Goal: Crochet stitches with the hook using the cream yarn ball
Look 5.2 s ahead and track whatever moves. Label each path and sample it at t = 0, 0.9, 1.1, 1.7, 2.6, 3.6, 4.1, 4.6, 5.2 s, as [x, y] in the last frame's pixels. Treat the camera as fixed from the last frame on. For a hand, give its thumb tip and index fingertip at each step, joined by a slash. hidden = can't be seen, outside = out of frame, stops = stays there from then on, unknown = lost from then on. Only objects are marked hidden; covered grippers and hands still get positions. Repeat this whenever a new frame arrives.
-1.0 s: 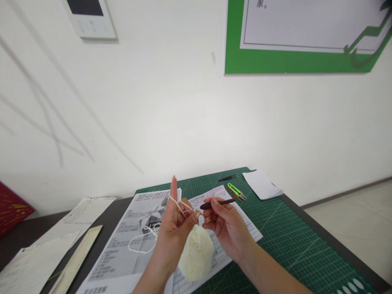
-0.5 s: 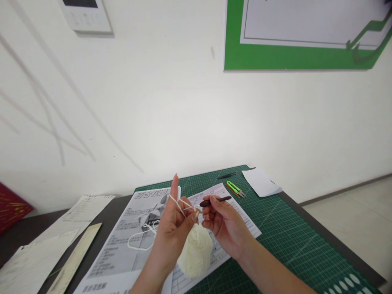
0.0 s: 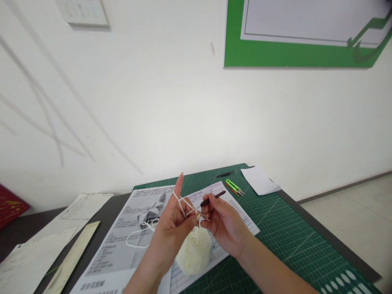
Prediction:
cream yarn strand with crochet stitches: [199, 216] [198, 219] [198, 219] [200, 222] [199, 222] [199, 222] [199, 223] stops
left hand: [199, 211]/[175, 177] [199, 218]/[177, 177] [201, 218]/[178, 177] [204, 223]/[179, 178] [201, 224]/[179, 177] [200, 222]/[183, 178] [199, 226]/[185, 179] [203, 227]/[184, 178] [202, 229]/[184, 179]

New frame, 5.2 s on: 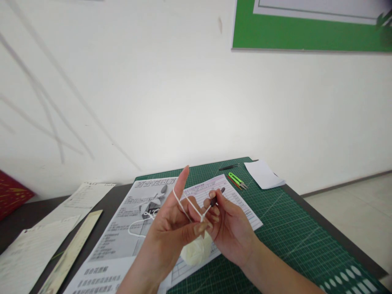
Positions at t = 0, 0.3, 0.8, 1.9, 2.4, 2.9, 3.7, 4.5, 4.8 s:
dark-handled crochet hook: [215, 199] [215, 199] [228, 191] [249, 201] [245, 195] [247, 198] [254, 218] [255, 230] [254, 232]
cream yarn strand with crochet stitches: [203, 219] [201, 216] [199, 210] [197, 206] [196, 211] [197, 211] [199, 207] stops
left hand: [205, 223]/[186, 170] [203, 217]/[184, 170] [200, 209]/[185, 173] [196, 206]/[185, 174] [198, 207]/[171, 168] [200, 207]/[172, 168] [201, 203]/[197, 201] stops
right hand: [216, 191]/[211, 197] [218, 190]/[212, 195] [226, 183]/[222, 190] [237, 198]/[227, 204] [240, 191]/[231, 197] [242, 196]/[233, 201] [238, 216]/[228, 211] [231, 227]/[223, 217] [229, 227]/[222, 218]

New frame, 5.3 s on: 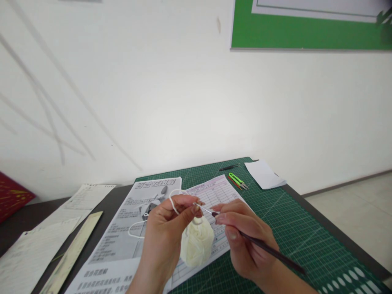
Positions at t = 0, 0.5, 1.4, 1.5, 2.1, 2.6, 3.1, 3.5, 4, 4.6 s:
dark-handled crochet hook: [252, 239] [244, 230] [229, 243] [227, 241] [226, 232] [229, 219] [245, 207] [246, 227] [245, 244] [237, 253]
cream yarn strand with crochet stitches: [198, 209] [198, 207] [195, 206] [196, 206] [195, 209] [199, 204] [212, 186] [210, 202] [202, 218] [199, 222]
left hand: [199, 205]/[196, 202] [199, 205]/[195, 196] [195, 204]/[162, 175] [195, 203]/[169, 178] [197, 202]/[160, 177] [208, 209]/[186, 180] unknown
right hand: [229, 231]/[220, 223] [221, 224]/[216, 216] [214, 227]/[204, 220] [213, 228]/[200, 220] [209, 219]/[199, 213] [207, 206]/[202, 196] [218, 193]/[217, 189] [219, 207]/[213, 205] [213, 223]/[203, 225] [211, 225]/[201, 223]

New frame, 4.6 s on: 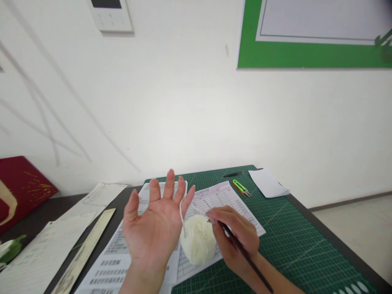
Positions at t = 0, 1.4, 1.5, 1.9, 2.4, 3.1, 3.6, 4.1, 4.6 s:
dark-handled crochet hook: [239, 247] [239, 241] [239, 242] [237, 241] [234, 244] [229, 213] [222, 201] [224, 198] [223, 197]
cream yarn strand with crochet stitches: [207, 217] [212, 211] [212, 212] [211, 212] [212, 210] [207, 207] [204, 206] [207, 207] [207, 209]
left hand: [140, 193]/[157, 183] [211, 210]/[201, 184] [214, 211]/[205, 186] [214, 211]/[210, 190] [212, 210]/[207, 190] [207, 202]/[191, 179] [203, 202]/[183, 180] [208, 204]/[186, 178] [208, 204]/[185, 176]
right hand: [217, 223]/[209, 218] [221, 218]/[210, 204] [220, 220]/[209, 204] [219, 219]/[220, 219] [217, 221]/[214, 220] [217, 211]/[214, 204] [218, 202]/[217, 197] [220, 197]/[218, 193] [220, 194]/[216, 195]

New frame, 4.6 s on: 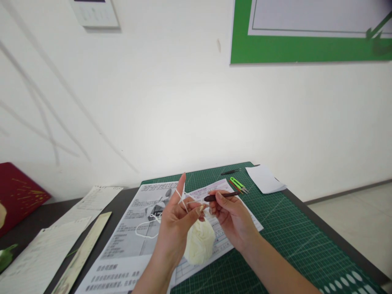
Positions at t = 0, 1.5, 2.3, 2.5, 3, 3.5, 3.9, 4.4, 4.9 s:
dark-handled crochet hook: [219, 196] [219, 203] [223, 198] [224, 197] [226, 197] [227, 199] [227, 199] [218, 198] [216, 199]
cream yarn strand with crochet stitches: [203, 208] [200, 211] [196, 212] [196, 212] [193, 212] [190, 213] [189, 213] [201, 215] [202, 214]
left hand: [203, 204]/[180, 177] [197, 207]/[191, 182] [196, 209]/[188, 179] [195, 209]/[187, 179] [193, 213]/[188, 178] [190, 215]/[191, 180] [188, 216]/[192, 182] [204, 213]/[191, 178] [202, 210]/[186, 177]
right hand: [216, 193]/[212, 194] [211, 206]/[212, 201] [219, 199]/[218, 197] [222, 197]/[220, 194] [224, 197]/[221, 194] [225, 199]/[222, 197] [226, 199]/[223, 196] [216, 198]/[212, 198] [214, 196]/[210, 199]

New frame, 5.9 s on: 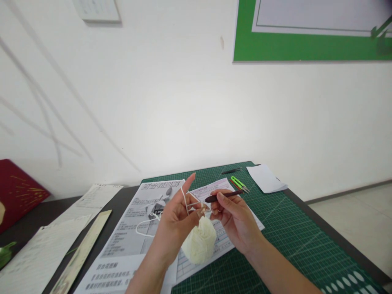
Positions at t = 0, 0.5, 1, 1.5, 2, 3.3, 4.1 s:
dark-handled crochet hook: [220, 196] [221, 195] [220, 197] [220, 196] [221, 195] [201, 208] [196, 191]
cream yarn strand with crochet stitches: [205, 209] [206, 205] [206, 210] [208, 208] [207, 205] [192, 222] [186, 205]
left hand: [205, 206]/[193, 175] [205, 206]/[201, 181] [208, 204]/[191, 176] [208, 203]/[185, 175] [203, 204]/[198, 180] [190, 215]/[178, 191] [188, 203]/[183, 175]
right hand: [219, 194]/[214, 194] [219, 193]/[214, 194] [217, 196]/[212, 196] [217, 195]/[212, 195] [219, 192]/[215, 194] [198, 207]/[196, 210] [191, 191]/[190, 192]

